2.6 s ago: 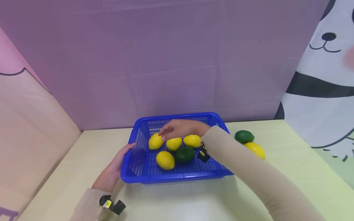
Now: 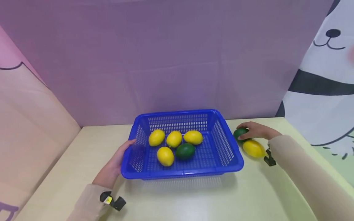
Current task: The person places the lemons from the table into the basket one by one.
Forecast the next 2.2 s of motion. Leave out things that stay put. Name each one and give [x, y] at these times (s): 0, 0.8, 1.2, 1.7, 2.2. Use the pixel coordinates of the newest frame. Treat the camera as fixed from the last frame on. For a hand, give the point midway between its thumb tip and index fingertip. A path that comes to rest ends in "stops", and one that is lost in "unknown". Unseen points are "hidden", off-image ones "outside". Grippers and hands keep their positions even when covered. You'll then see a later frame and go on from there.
dark green lemon: [242, 134] [242, 130] [244, 124] [242, 118] [230, 115]
right hand: [238, 134] [238, 129] [240, 123] [237, 116] [226, 114]

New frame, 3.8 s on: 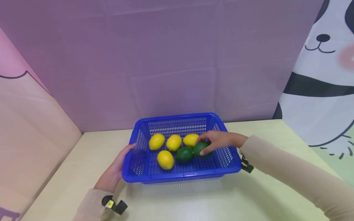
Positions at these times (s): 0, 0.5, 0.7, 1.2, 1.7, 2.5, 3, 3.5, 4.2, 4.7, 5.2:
dark green lemon: [204, 150] [205, 160] [206, 162] [208, 162] [211, 162] [209, 165] stops
right hand: [198, 150] [201, 161] [202, 163] [202, 164] [202, 163] [229, 129] [245, 131] [252, 138] [247, 145] [248, 147] [246, 141]

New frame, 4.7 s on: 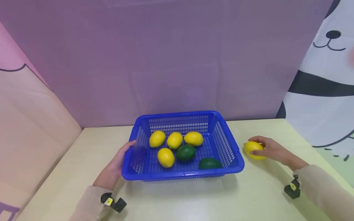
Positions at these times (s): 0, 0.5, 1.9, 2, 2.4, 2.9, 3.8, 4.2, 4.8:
yellow lemon: [255, 150] [254, 144] [228, 132] [225, 133] [212, 138] [205, 143] [206, 148] stops
right hand: [250, 146] [249, 140] [224, 129] [221, 130] [208, 137] [200, 142] [200, 148] stops

